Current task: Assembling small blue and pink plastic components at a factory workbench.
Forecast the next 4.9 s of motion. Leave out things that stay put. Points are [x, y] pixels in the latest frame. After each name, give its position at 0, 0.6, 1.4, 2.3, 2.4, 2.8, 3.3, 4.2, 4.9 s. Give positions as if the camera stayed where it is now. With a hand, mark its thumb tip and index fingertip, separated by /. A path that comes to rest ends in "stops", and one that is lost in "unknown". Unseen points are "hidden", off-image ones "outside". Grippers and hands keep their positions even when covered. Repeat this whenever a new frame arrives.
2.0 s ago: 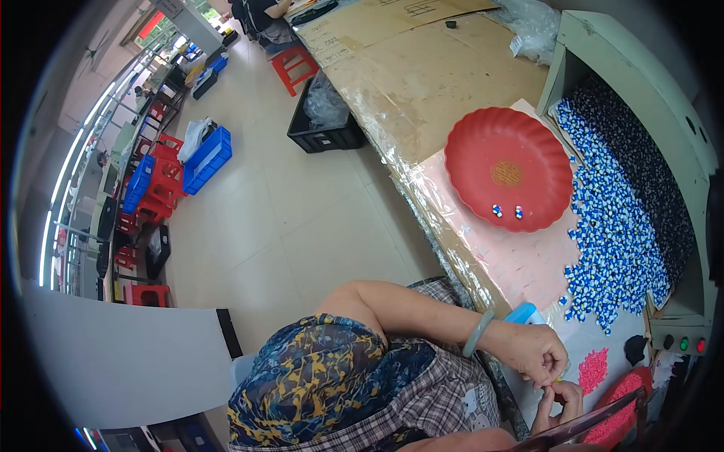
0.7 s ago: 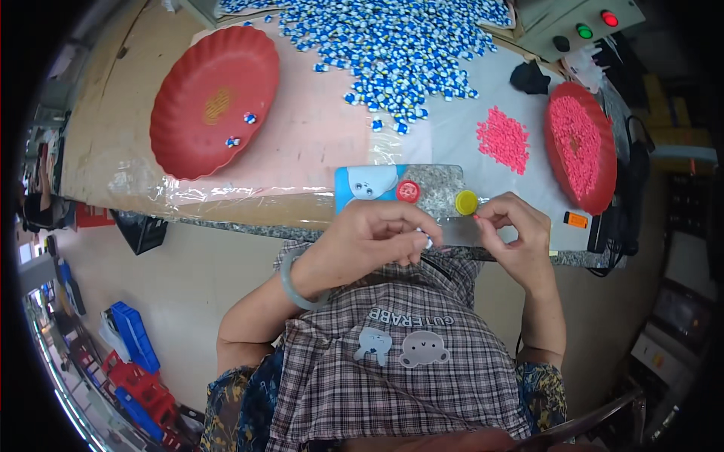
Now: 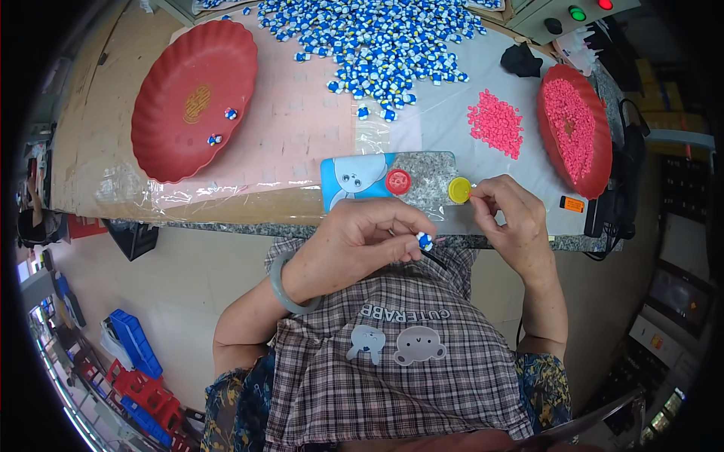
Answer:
small blue and white plastic piece: [424, 241] [437, 222] [438, 215] [284, 132] [299, 125] [312, 126] [328, 126] hidden hidden
tiny pink plastic piece: [471, 194] [467, 217] [443, 214] hidden hidden hidden hidden hidden hidden
left hand: [413, 241]/[429, 231] [425, 228]/[436, 211] [426, 220]/[436, 207] [309, 126]/[319, 112] [324, 122]/[330, 107] [360, 122]/[363, 108] [360, 125]/[365, 110] [420, 219]/[425, 209] [414, 232]/[410, 223]
right hand: [479, 197]/[480, 190] [472, 221]/[476, 214] [450, 216]/[454, 211] [496, 150]/[499, 145] [497, 152]/[500, 148] [504, 152]/[503, 144] [489, 162]/[491, 156] [457, 223]/[463, 217] [431, 197]/[433, 188]

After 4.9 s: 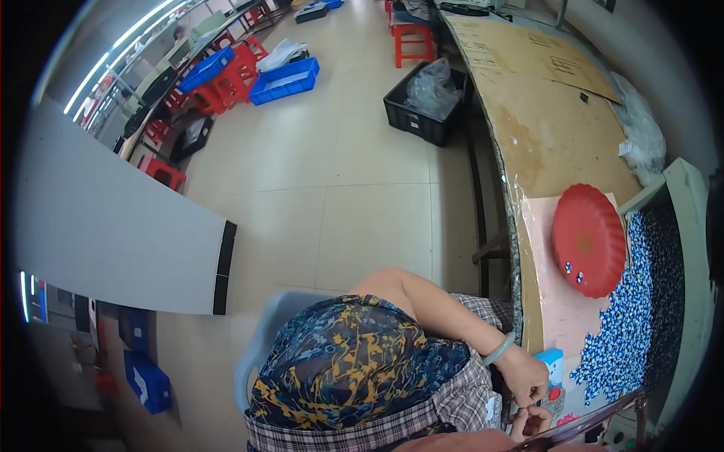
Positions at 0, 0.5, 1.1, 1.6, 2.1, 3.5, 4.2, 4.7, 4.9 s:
small blue and white plastic piece: hidden hidden hidden [528, 430] [530, 429] [547, 421] [550, 424] [593, 371] hidden
tiny pink plastic piece: hidden hidden hidden [522, 439] [534, 431] [534, 425] [530, 423] hidden hidden
left hand: [520, 408]/[520, 404] [529, 400]/[528, 400] [520, 420]/[519, 419] [515, 425]/[512, 427] [515, 422]/[515, 427] [525, 416]/[534, 414] [527, 417]/[539, 419] [583, 353]/[586, 358] [578, 339]/[578, 343]
right hand: [524, 410]/[527, 409] [533, 403]/[537, 401] [519, 425]/[525, 425] [520, 442]/[525, 444] [531, 436]/[536, 436] [530, 427]/[539, 430] [526, 425]/[532, 426] [537, 450]/[541, 450] [539, 446]/[542, 447]

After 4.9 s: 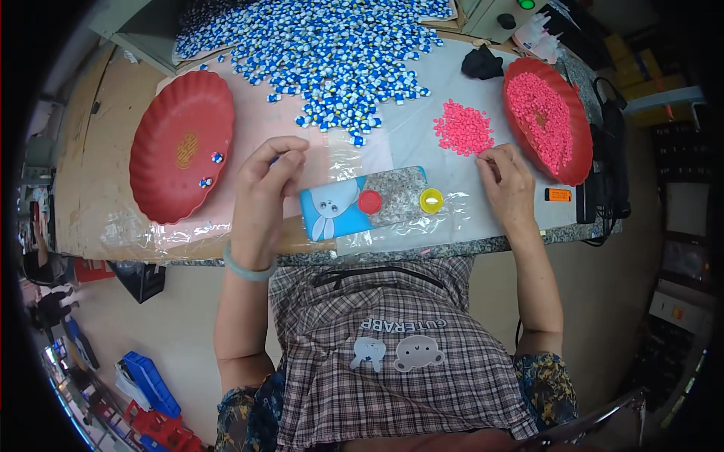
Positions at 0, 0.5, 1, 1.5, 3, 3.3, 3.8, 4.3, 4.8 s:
small blue and white plastic piece: [358, 140] [360, 141] [389, 179] [428, 233] [416, 244] [413, 248] [414, 255] [418, 231] [417, 229]
tiny pink plastic piece: hidden hidden [477, 163] [461, 233] [453, 208] [448, 199] [447, 202] [439, 237] [426, 229]
left hand: [292, 156]/[303, 149] [355, 148]/[364, 135] [356, 113]/[352, 110] [430, 240]/[432, 233] [421, 248]/[431, 248] [418, 251]/[429, 246] [418, 263]/[429, 253] [415, 238]/[421, 217] [415, 238]/[417, 218]
right hand: [485, 160]/[489, 157] [481, 170]/[483, 172] [477, 169]/[477, 172] [468, 229]/[461, 234] [458, 210]/[460, 205] [455, 202]/[458, 196] [460, 203]/[458, 197] [442, 238]/[445, 229] [432, 230]/[435, 224]

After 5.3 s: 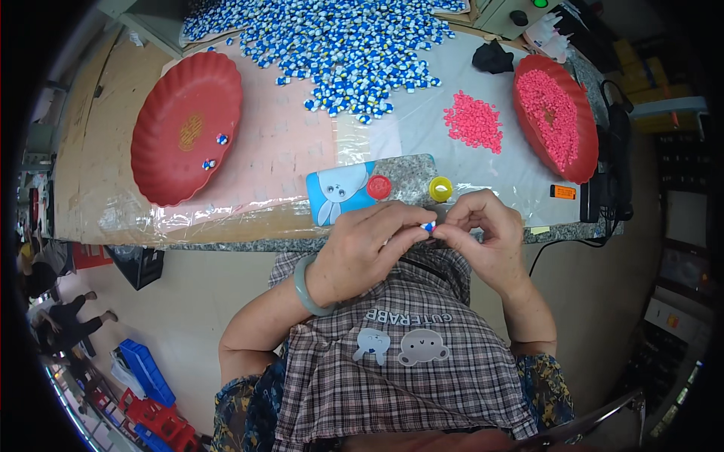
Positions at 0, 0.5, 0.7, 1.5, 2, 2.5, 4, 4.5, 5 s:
small blue and white plastic piece: [428, 226] [284, 144] hidden hidden hidden hidden hidden hidden hidden
small blue and white plastic piece: hidden hidden hidden hidden [410, 189] [421, 235] [428, 249] [427, 241] [427, 215]
tiny pink plastic piece: hidden hidden hidden hidden [470, 205] [439, 236] [454, 188] [456, 189] [444, 221]
left hand: [422, 234]/[427, 217] [271, 129]/[291, 122] [171, 108]/[181, 101] [361, 123]/[366, 113] [399, 189]/[415, 174] [427, 241]/[432, 230] [421, 250]/[431, 240] [418, 243]/[428, 232] [418, 223]/[424, 204]
right hand: [441, 225]/[453, 211] [475, 147]/[475, 139] [478, 145]/[479, 140] [481, 160]/[480, 155] [469, 209]/[474, 200] [445, 235]/[450, 220] [462, 190]/[465, 185] [465, 189]/[466, 184] [449, 221]/[453, 213]

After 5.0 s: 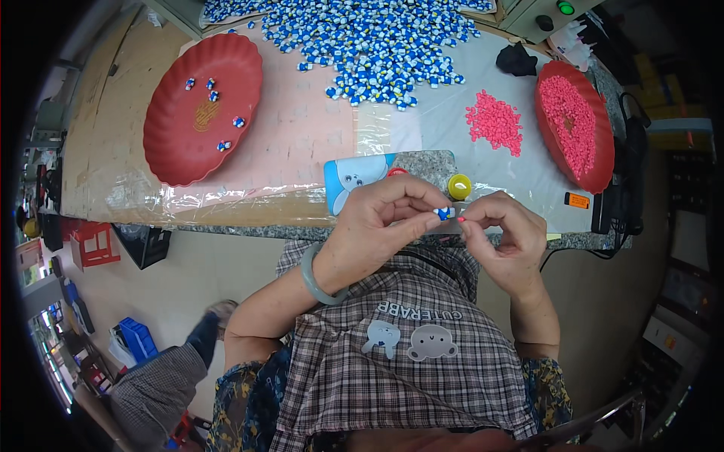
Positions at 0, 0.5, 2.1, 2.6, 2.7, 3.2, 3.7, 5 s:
small blue and white plastic piece: [445, 212] [444, 216] [261, 78] stops
small blue and white plastic piece: hidden hidden hidden hidden hidden [394, 112] hidden [427, 239]
left hand: [435, 219]/[442, 200] [437, 226]/[443, 210] [398, 114]/[409, 105] [401, 110]/[407, 106] [398, 108]/[406, 102] [389, 120]/[406, 113] [404, 229]/[417, 239] [448, 247]/[447, 244]
right hand: [464, 220]/[469, 212] [458, 219]/[460, 212] [511, 168]/[513, 164] [483, 148]/[484, 140] [479, 145]/[482, 138] [485, 142]/[489, 140] [488, 170]/[496, 167] [460, 246]/[462, 240]

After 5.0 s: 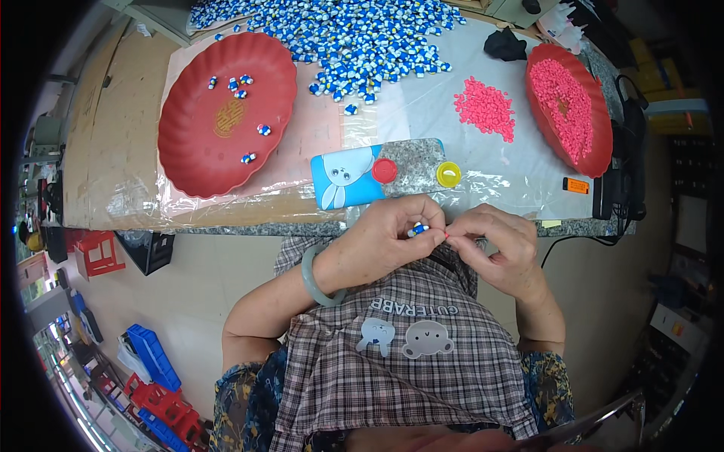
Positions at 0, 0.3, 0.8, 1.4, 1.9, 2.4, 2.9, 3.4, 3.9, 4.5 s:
small blue and white plastic piece: [419, 229] [423, 230] [420, 229] [432, 230] [435, 227] [438, 224] [439, 224] [436, 218] [435, 218] [434, 230]
tiny pink plastic piece: [447, 234] [450, 239] [465, 177] [466, 176] [473, 180] [475, 181] [472, 208] [447, 221] [442, 216] hidden
left hand: [440, 237]/[439, 234] [444, 241]/[443, 235] [425, 237]/[448, 225] [428, 240]/[446, 219] [428, 231]/[444, 219] [429, 231]/[445, 218] [429, 224]/[443, 215] [431, 228]/[437, 206] [431, 230]/[435, 206] [428, 235]/[437, 217]
right hand: [453, 236]/[453, 229] [454, 232]/[459, 227] [471, 180]/[474, 174] [475, 178]/[477, 173] [481, 183]/[481, 178] [480, 184]/[481, 179] [474, 209]/[476, 203] [452, 224]/[457, 216] [450, 219]/[452, 213] [442, 229]/[456, 214]

